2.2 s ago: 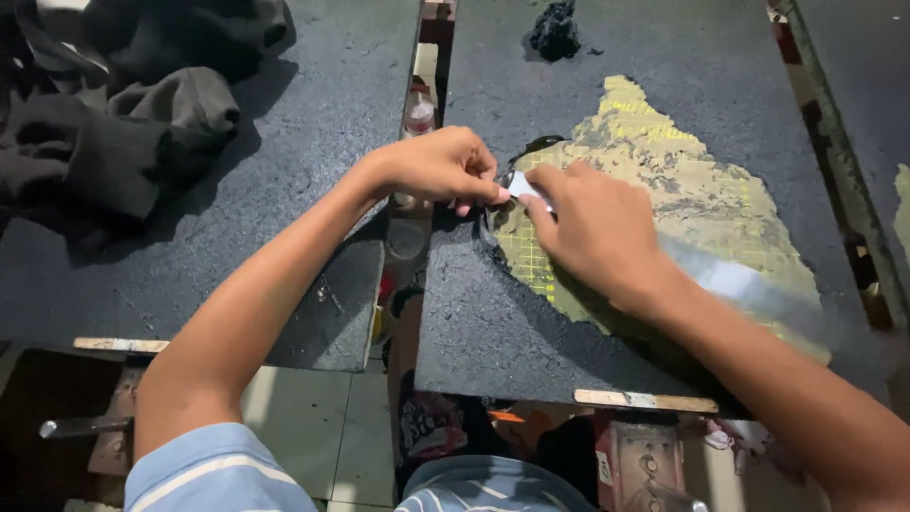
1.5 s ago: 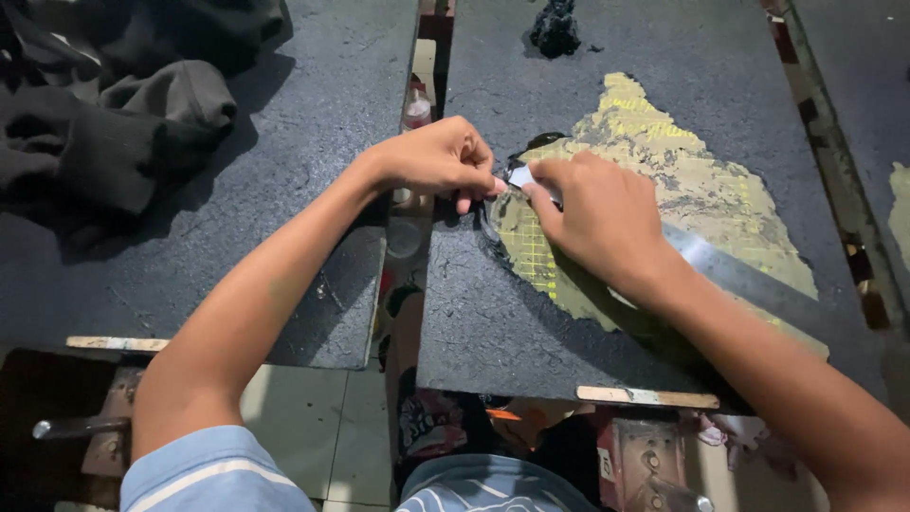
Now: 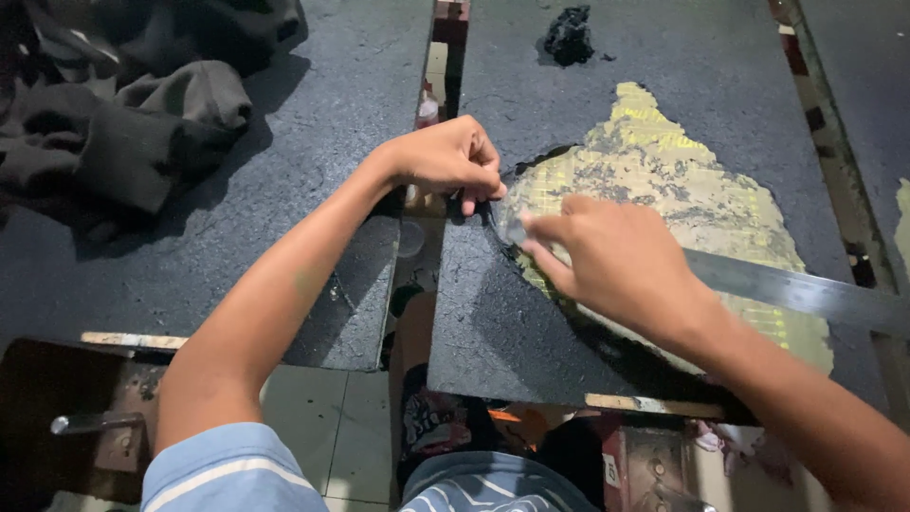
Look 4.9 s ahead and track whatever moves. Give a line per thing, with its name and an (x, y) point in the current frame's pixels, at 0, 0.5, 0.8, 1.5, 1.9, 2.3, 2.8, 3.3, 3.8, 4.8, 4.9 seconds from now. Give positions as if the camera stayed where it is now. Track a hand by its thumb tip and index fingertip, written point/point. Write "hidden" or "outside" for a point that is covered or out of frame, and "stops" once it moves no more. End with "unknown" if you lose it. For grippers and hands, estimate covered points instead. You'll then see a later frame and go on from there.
long steel ruler: (718, 274) (749, 214) (765, 217) (724, 232) (716, 252) (712, 259) (695, 279) (694, 273) (704, 272) (744, 208) (741, 206)
black rubbery coating flap: (498, 196) (490, 206) (501, 234) (504, 226) (500, 228) (502, 214) (498, 214) (499, 210) (500, 214) (492, 224) (494, 227)
left hand: (499, 195)/(484, 203) (526, 191)/(453, 187) (474, 287)/(520, 245) (503, 233)/(502, 214) (501, 232)/(493, 217) (483, 192)/(494, 205) (452, 216)/(483, 208) (450, 223)/(483, 210) (450, 225)/(482, 212) (493, 256)/(529, 193) (482, 247)/(506, 224)
right hand: (531, 246)/(532, 239) (581, 212)/(574, 196) (578, 214)/(569, 194) (553, 220)/(550, 189) (541, 215)/(547, 195) (545, 206)/(553, 183) (534, 225)/(543, 207) (533, 214)/(545, 199) (533, 222)/(539, 217) (564, 222)/(568, 202) (563, 215)/(567, 197)

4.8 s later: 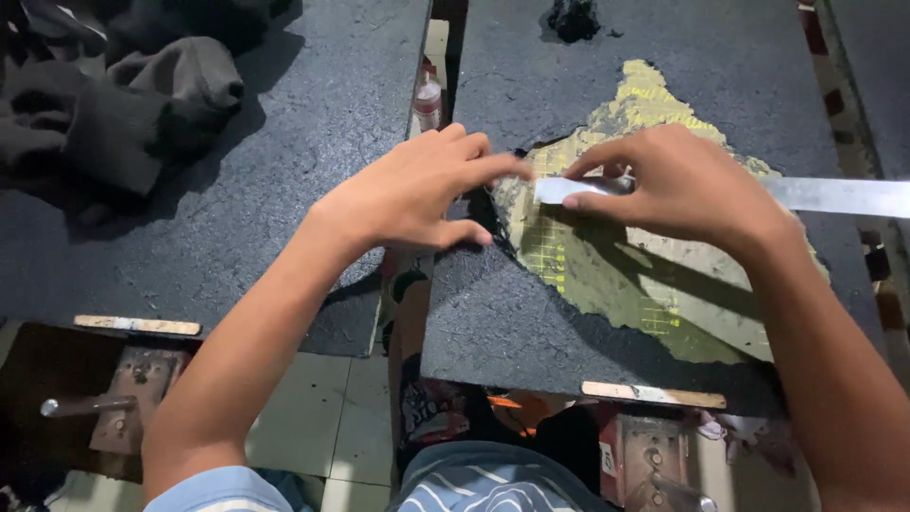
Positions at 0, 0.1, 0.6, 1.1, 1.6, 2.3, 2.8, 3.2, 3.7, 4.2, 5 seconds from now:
long steel ruler: (754, 193) (750, 192) (720, 235) (712, 236) (785, 197) (778, 192) (765, 206) (774, 201) (782, 199) (746, 216) (753, 132)
black rubbery coating flap: (489, 210) (491, 213) (497, 218) (491, 218) (493, 222) (514, 238) (509, 236) (500, 241) (516, 248) (521, 251) (487, 221)
left hand: (490, 243)/(527, 177) (479, 234)/(503, 210) (474, 201)/(501, 200) (458, 218)/(488, 209) (498, 247)/(548, 201) (514, 232)/(509, 225) (504, 244)/(508, 232) (506, 281)/(553, 242) (518, 259)/(505, 264) (491, 257)/(505, 261) (524, 129)/(461, 159)
right hand: (563, 208)/(568, 187) (563, 201)/(567, 183) (526, 215)/(540, 201) (544, 264)/(543, 236) (591, 212)/(596, 177) (602, 198)/(609, 169) (580, 218)/(585, 193) (582, 210)/(588, 179) (591, 207)/(599, 180) (554, 241)/(550, 215) (585, 141)/(608, 163)

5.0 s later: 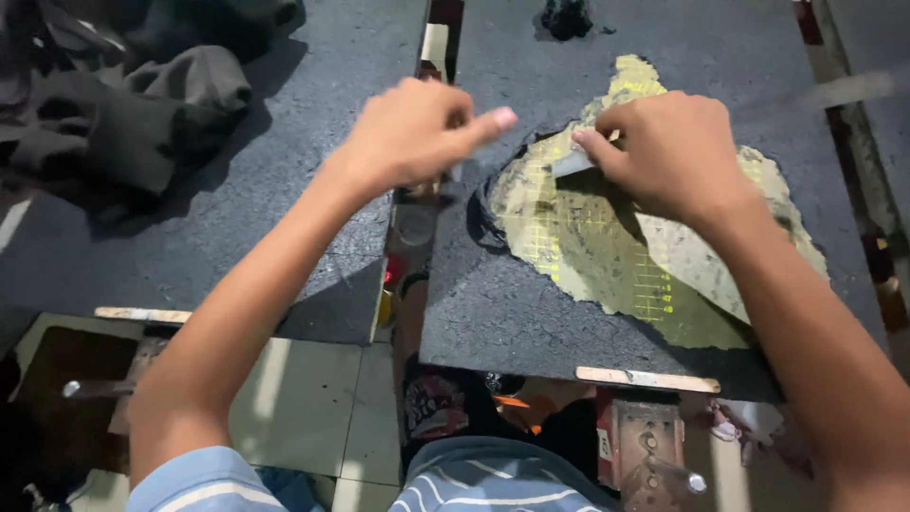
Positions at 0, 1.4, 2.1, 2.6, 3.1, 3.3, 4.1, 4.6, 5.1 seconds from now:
long steel ruler: (739, 118) (708, 119) (698, 131) (723, 114) (704, 123) (722, 111) (691, 142) (687, 150) (701, 151)
black rubbery coating flap: (482, 210) (497, 149) (499, 151) (512, 145) (500, 162) (509, 150) (501, 147) stops
left hand: (514, 121)/(456, 152) (502, 135)/(477, 155) (508, 134)/(480, 159) (539, 147)/(474, 163) (542, 136)/(480, 147) (532, 139)/(496, 149) (517, 128)/(488, 146) (515, 125)/(492, 142) (514, 125)/(491, 139)
right hand: (577, 133)/(601, 154) (587, 113)/(608, 119) (567, 123)/(585, 130) (553, 128)/(587, 144) (544, 133)/(578, 148) (547, 138)/(586, 140) (549, 169)/(563, 158) (545, 155)/(557, 156) (547, 161)/(558, 166)

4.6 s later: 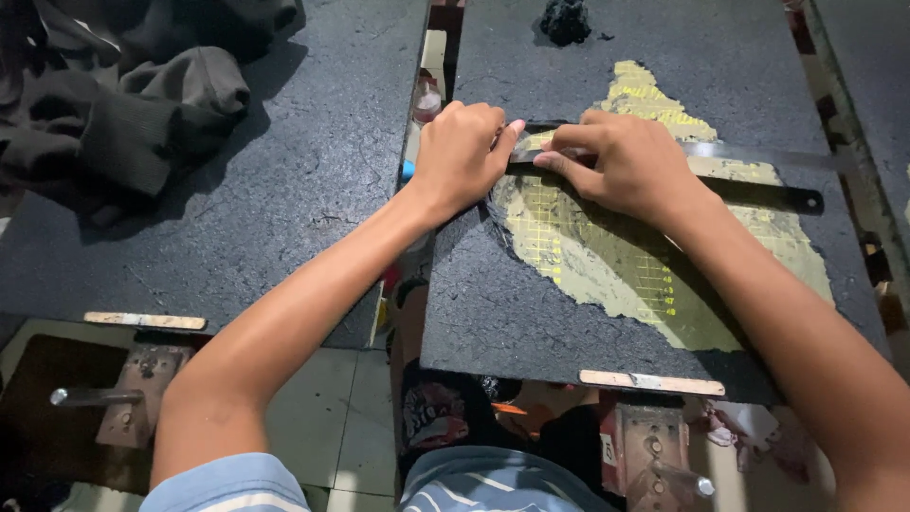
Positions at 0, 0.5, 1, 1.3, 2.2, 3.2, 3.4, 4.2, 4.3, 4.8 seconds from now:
long steel ruler: (688, 154) (703, 155) (684, 149) (692, 147) (699, 157) (750, 153) (741, 154) (761, 164) (767, 161) (760, 155)
black rubbery coating flap: (500, 149) (504, 145) (503, 144) (501, 144) (506, 142) (513, 139) (517, 137) (559, 131) (559, 126) (550, 119)
left hand: (515, 129)/(492, 146) (514, 129)/(492, 143) (515, 129)/(490, 145) (514, 127)/(489, 143) (510, 125)/(488, 142) (536, 140)/(467, 143) (548, 99)/(487, 104) (583, 142)/(548, 114) (580, 140)/(544, 119) (568, 114)/(537, 114)
right hand: (546, 159)/(557, 160) (548, 165)/(559, 170) (539, 175)/(552, 175) (542, 166)/(557, 169) (550, 154)/(562, 150) (588, 130)/(595, 127) (586, 130)/(595, 128) (628, 111)/(641, 120) (632, 107)/(645, 117) (610, 127)/(620, 124)

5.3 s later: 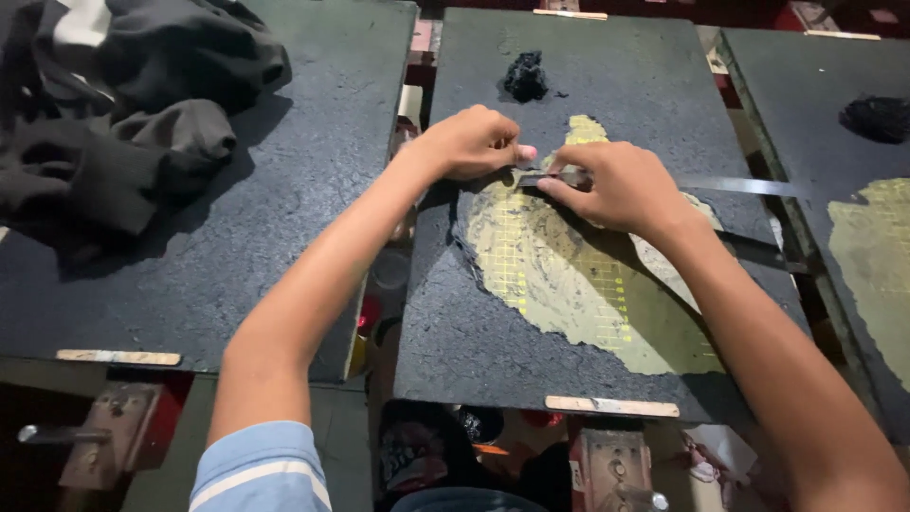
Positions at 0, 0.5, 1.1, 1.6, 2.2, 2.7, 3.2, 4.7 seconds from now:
long steel ruler: (665, 182) (653, 182) (639, 192) (638, 181) (644, 181) (677, 187) (662, 187) (627, 180)
black rubbery coating flap: (509, 161) (502, 159) (498, 159) (490, 158) (491, 155) (478, 160) (487, 168) (486, 160)
left hand: (528, 152)/(495, 159) (512, 171)/(497, 161) (516, 156)/(490, 150) (514, 152)/(494, 152) (513, 150)/(494, 143) (463, 57)/(491, 128) (501, 184)/(475, 178) (480, 171)/(460, 181)
right hand: (547, 187)/(554, 178) (530, 198)/(534, 183) (520, 197)/(520, 181) (518, 193)/(517, 179) (509, 200)/(507, 187) (553, 162)/(561, 164) (538, 170)/(548, 161) (507, 196)/(507, 191)

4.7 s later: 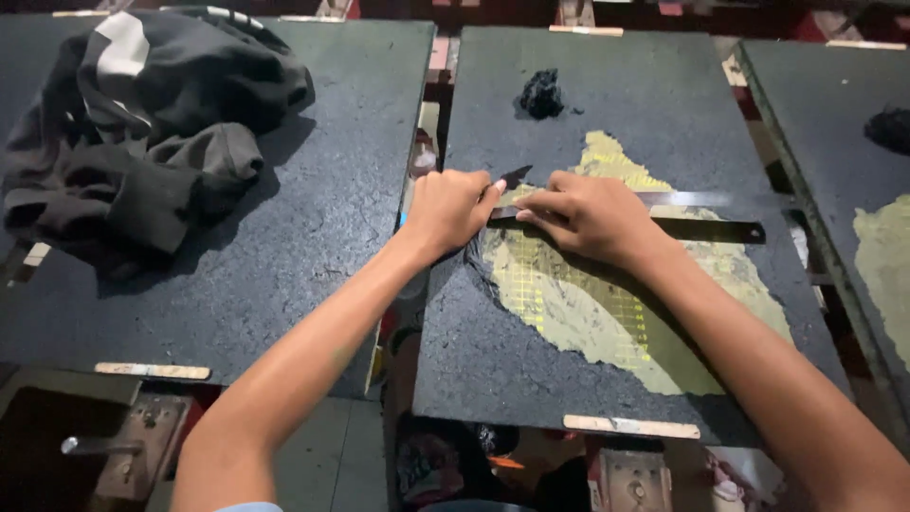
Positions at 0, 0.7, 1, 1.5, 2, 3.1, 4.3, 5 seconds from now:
long steel ruler: (647, 201) (649, 197) (660, 193) (648, 199) (681, 203) (657, 289) (673, 293) (673, 294)
black rubbery coating flap: (505, 181) (506, 183) (507, 184) (504, 192) (497, 188) (494, 207) (492, 206) (489, 201)
left hand: (499, 191)/(479, 200) (499, 190)/(477, 199) (498, 192)/(475, 202) (505, 186)/(473, 197) (499, 188)/(471, 206) (494, 210)/(461, 220) (485, 201)/(468, 216) (484, 201)/(464, 216)
right hand: (526, 216)/(526, 211) (529, 211)/(532, 201) (547, 195)/(554, 194) (526, 219)/(532, 214) (550, 196)/(559, 191) (515, 228)/(526, 213) (505, 257)/(515, 249) (508, 260)/(520, 252)

